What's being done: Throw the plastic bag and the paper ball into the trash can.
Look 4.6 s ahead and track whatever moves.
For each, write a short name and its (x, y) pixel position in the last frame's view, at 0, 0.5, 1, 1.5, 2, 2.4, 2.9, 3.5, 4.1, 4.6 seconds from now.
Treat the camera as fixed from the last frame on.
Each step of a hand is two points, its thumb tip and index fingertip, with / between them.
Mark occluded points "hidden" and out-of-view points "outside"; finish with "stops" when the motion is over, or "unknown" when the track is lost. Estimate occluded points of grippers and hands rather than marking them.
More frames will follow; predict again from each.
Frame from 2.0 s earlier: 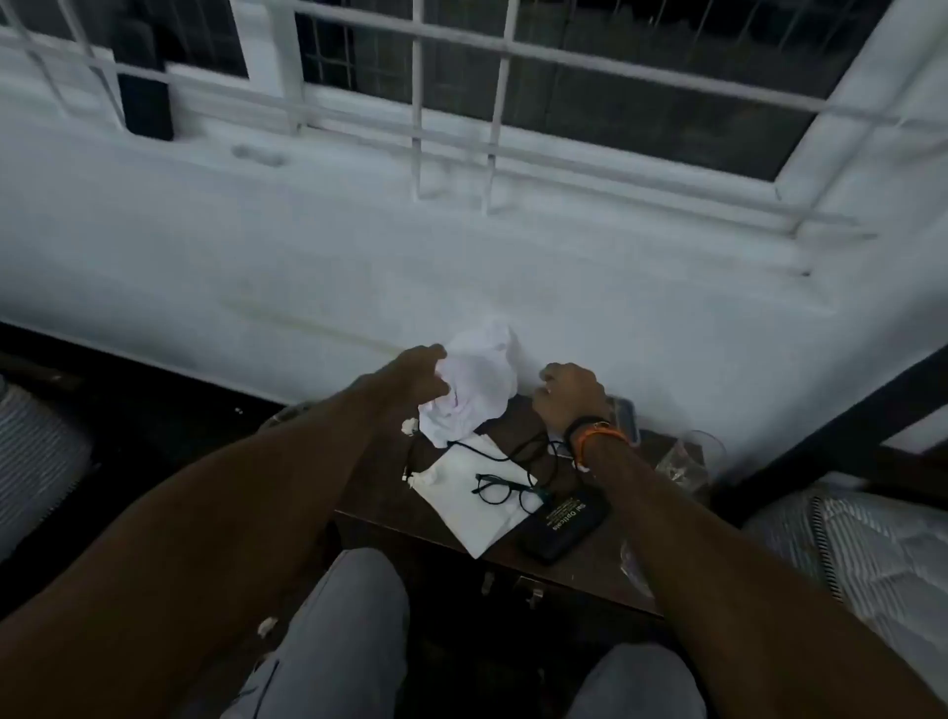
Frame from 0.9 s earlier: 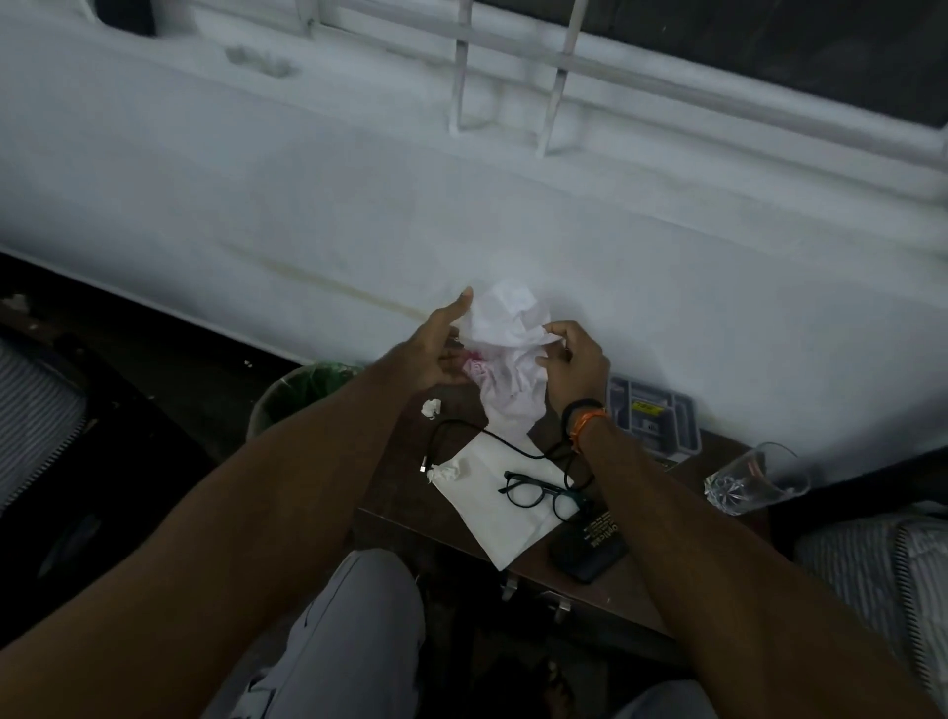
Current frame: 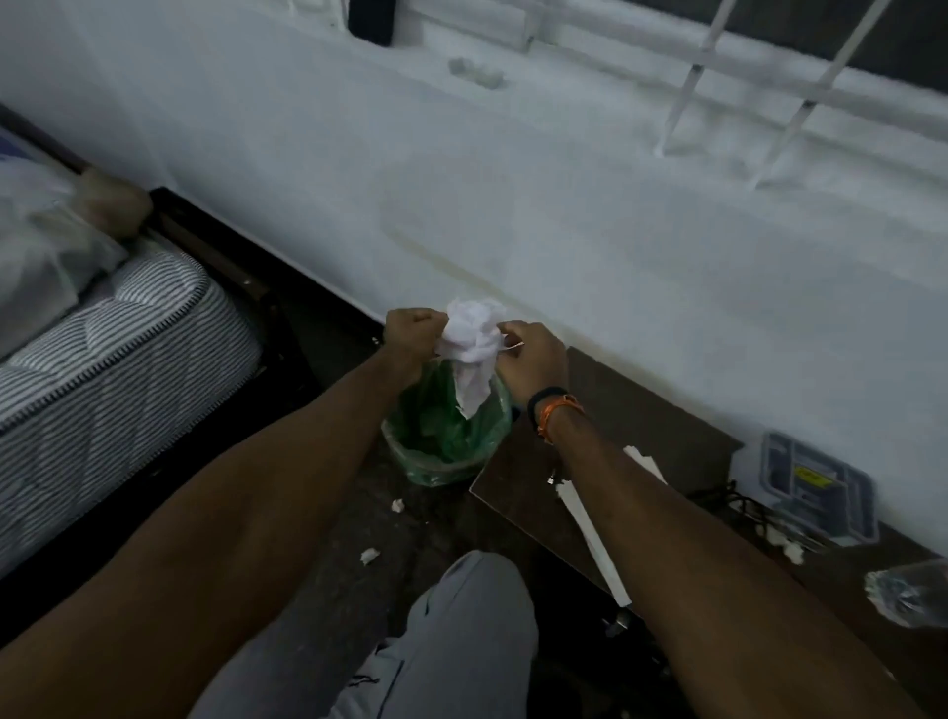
crumpled white plastic bag: (471, 347) (456, 383) (434, 427) stops
small white paper ball: (567, 489) (567, 489) (567, 489) (567, 489) (567, 489) (571, 465) (609, 469) (656, 474) hidden hidden
small white paper ball: (794, 553) (794, 553) (794, 553) (794, 553) (794, 553) (794, 553) (794, 553) (794, 553) (771, 549) (808, 557)
left hand: (446, 331)/(451, 332) (445, 384)/(441, 375) (468, 388)/(465, 388) (536, 444)/(564, 413) (558, 441)/(562, 440) (590, 501)/(584, 474) (600, 499)/(599, 493) (669, 488)/(669, 495) (652, 481)/(652, 482) (636, 473)/(641, 474)
right hand: (501, 352)/(495, 330) (466, 399)/(468, 396) (519, 388)/(507, 381) (654, 462)/(635, 451) (706, 509)/(685, 499) (745, 537)/(722, 526) (800, 599)/(783, 574) (815, 596)/(799, 546) (801, 573)/(792, 553) (820, 560)/(824, 566)

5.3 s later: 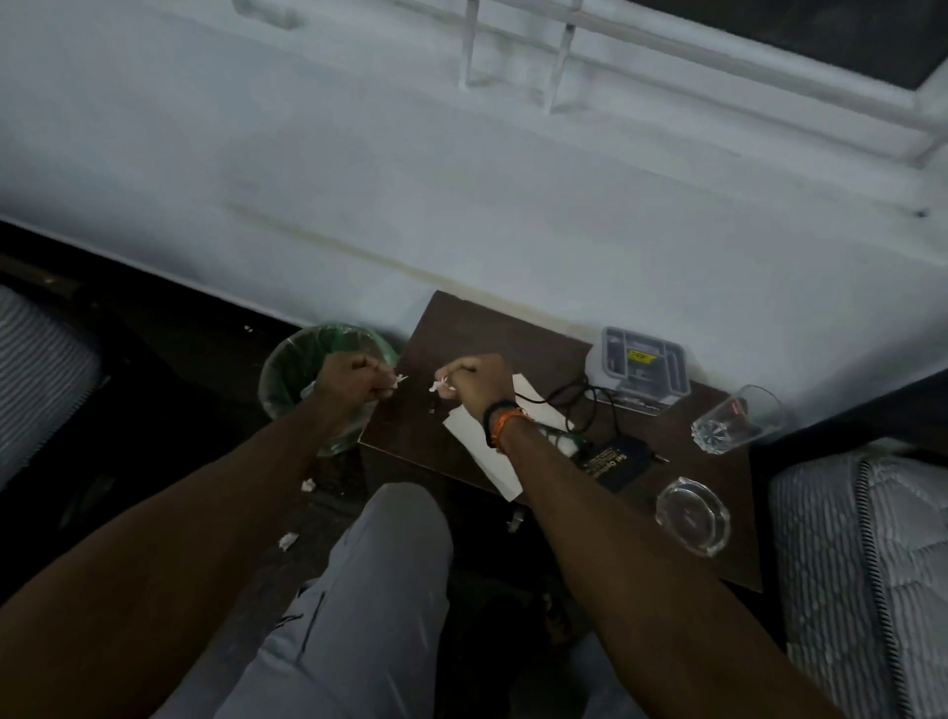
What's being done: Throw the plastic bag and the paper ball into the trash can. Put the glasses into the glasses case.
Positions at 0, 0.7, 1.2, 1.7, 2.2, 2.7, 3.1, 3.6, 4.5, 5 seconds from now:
small white paper ball: (398, 379) (306, 363) hidden hidden hidden hidden hidden hidden hidden hidden
small white paper ball: (438, 385) (336, 355) hidden hidden hidden hidden hidden hidden hidden hidden
small white paper ball: (308, 485) (308, 485) (308, 485) (302, 487) (296, 488) (268, 501) (242, 417) hidden hidden hidden
small white paper ball: (287, 541) (287, 541) (287, 541) (282, 538) (276, 534) (271, 530) (232, 435) hidden hidden hidden
left hand: (389, 386)/(389, 381) (307, 372)/(299, 369) (258, 417)/(261, 415) (279, 529)/(280, 523) (285, 542)/(283, 524) (275, 524)/(276, 545) (239, 433)/(242, 445) (296, 411)/(298, 399) (422, 409)/(432, 415) (491, 424)/(501, 429)
right hand: (461, 381)/(441, 383) (341, 346)/(338, 353) (301, 385)/(299, 383) (277, 477)/(276, 480) (299, 525)/(296, 497) (267, 515)/(278, 511) (241, 421)/(252, 432) (318, 379)/(318, 393) (485, 380)/(474, 382) (604, 435)/(583, 430)

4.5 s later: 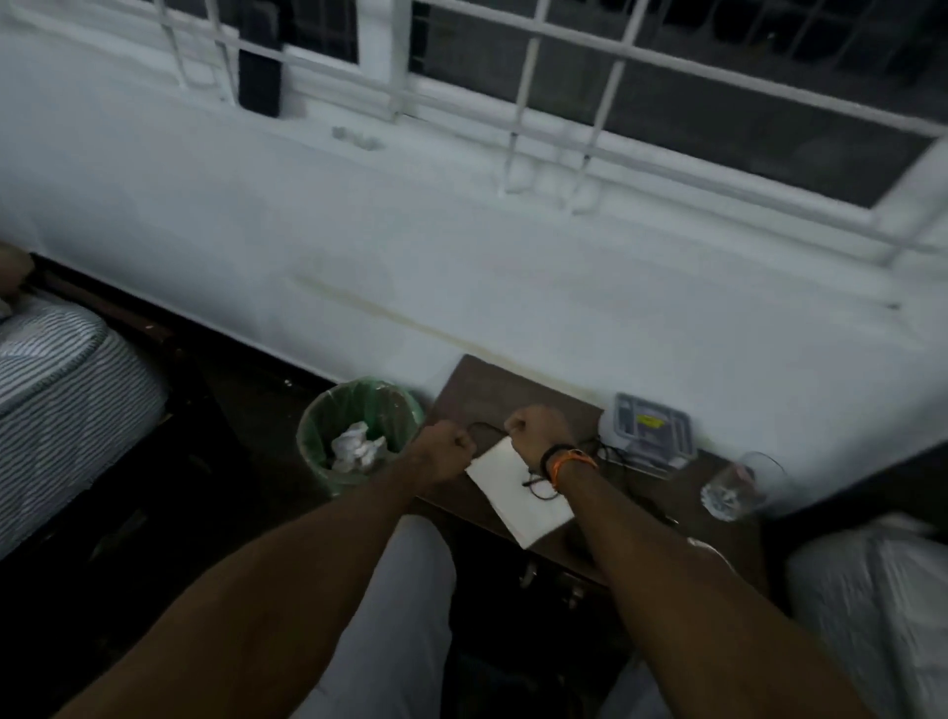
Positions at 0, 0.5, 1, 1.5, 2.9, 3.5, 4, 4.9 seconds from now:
black glasses case with gold lettering: hidden (606, 537) (608, 538) (609, 520) (645, 451) (632, 435) (619, 438) (629, 443)
left hand: (460, 454)/(469, 461) (522, 474)/(531, 481) (545, 512)/(549, 510) (577, 490)/(577, 490) (621, 486)/(652, 446) (621, 445)/(610, 424) (608, 454)/(608, 425) (606, 473)/(613, 419)
right hand: (519, 432)/(508, 434) (628, 493)/(607, 488) (628, 559)/(605, 513) (622, 551)/(614, 499) (655, 438)/(631, 441) (627, 451)/(636, 425) (631, 446)/(633, 428) (665, 411)/(654, 425)

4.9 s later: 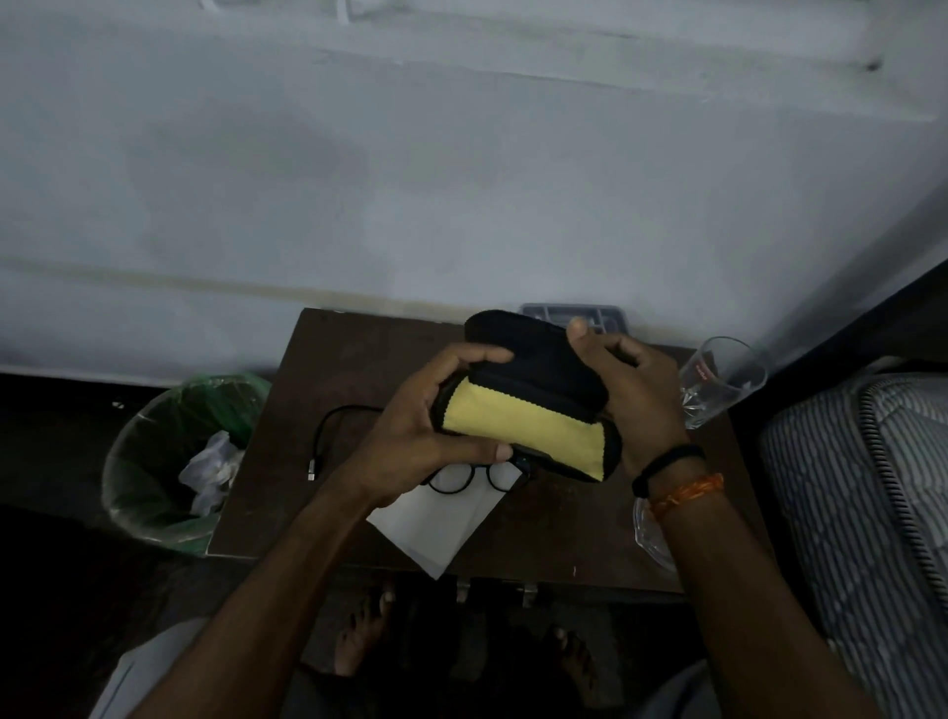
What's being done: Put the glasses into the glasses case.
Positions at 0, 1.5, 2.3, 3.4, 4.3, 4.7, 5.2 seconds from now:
black round-framed glasses: (478, 474) (489, 419) (493, 394) (500, 394) hidden hidden hidden
black glasses case with gold lettering: (527, 400) (381, 349) (494, 379) (506, 381) (483, 390) (461, 401) (354, 358)
left hand: (507, 453)/(500, 362) (430, 403)/(394, 322) (486, 439)/(467, 348) (481, 428)/(444, 360) (456, 389)/(452, 353) (451, 443)/(441, 366) (351, 395)/(318, 344)
right hand: (574, 326)/(566, 346) (506, 421)/(504, 418) (516, 388)/(509, 371) (592, 320)/(541, 340) (519, 390)/(525, 359) (502, 393)/(513, 359) (502, 379)/(512, 357)

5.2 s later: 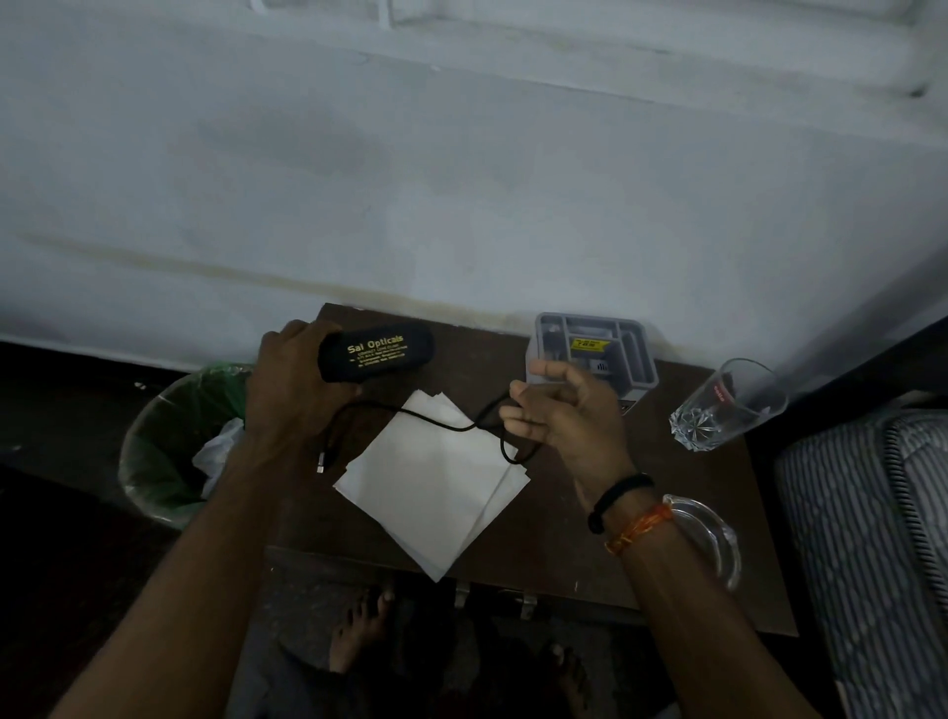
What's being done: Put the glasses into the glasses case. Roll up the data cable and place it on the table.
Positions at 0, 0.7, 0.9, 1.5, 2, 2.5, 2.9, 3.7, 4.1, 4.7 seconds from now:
black data cable: (477, 424) (477, 424) (477, 424) (475, 426) (511, 428) (537, 397) (579, 383) (504, 379) (500, 387) (539, 404)
left hand: (365, 390)/(337, 339) (358, 380)/(330, 320) (348, 372)/(320, 326) (365, 408)/(371, 407) (386, 372)/(393, 371) (509, 355)/(529, 345) (522, 371)/(553, 398) (498, 338)/(507, 302) (490, 340)/(486, 300) (515, 364)/(524, 374)
right hand: (516, 385)/(527, 364) (506, 399)/(512, 383) (518, 394)/(521, 383) (542, 393)/(535, 391) (571, 385)/(564, 380) (542, 374)/(546, 346) (606, 341)/(597, 324) (525, 400)/(516, 418) (514, 399)/(513, 411) (548, 370)/(540, 372)

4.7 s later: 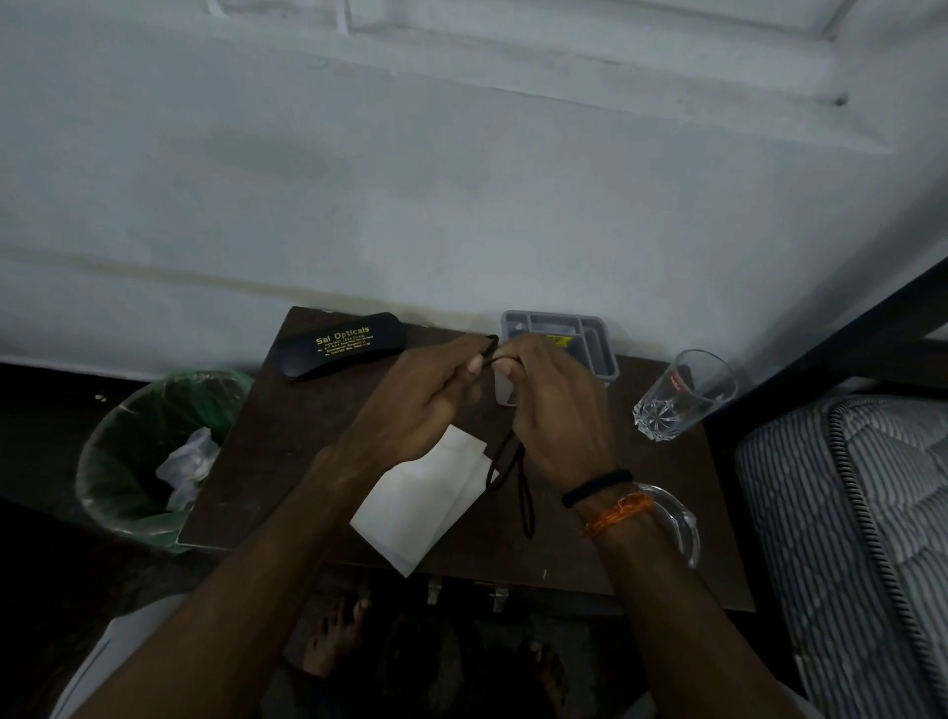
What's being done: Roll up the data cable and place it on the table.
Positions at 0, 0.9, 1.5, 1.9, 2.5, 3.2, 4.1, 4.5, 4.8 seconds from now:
black data cable: (499, 393) (479, 346) (458, 364) (494, 387) (513, 379) (513, 378) (455, 340) (483, 354) (519, 375)
left hand: (476, 355)/(486, 367) (462, 332)/(490, 313) (456, 339)/(460, 306) (484, 379)/(497, 364) (480, 356)/(481, 386) (486, 338)/(502, 354) (444, 315)/(456, 297) (492, 340)/(498, 298) (488, 403)/(510, 352)
right hand: (508, 362)/(503, 365) (488, 381)/(487, 394) (475, 416)/(487, 443) (495, 416)/(484, 417) (548, 388)/(537, 368) (521, 369)/(525, 405) (474, 387)/(473, 422) (465, 446)/(478, 443) (527, 423)/(517, 410)

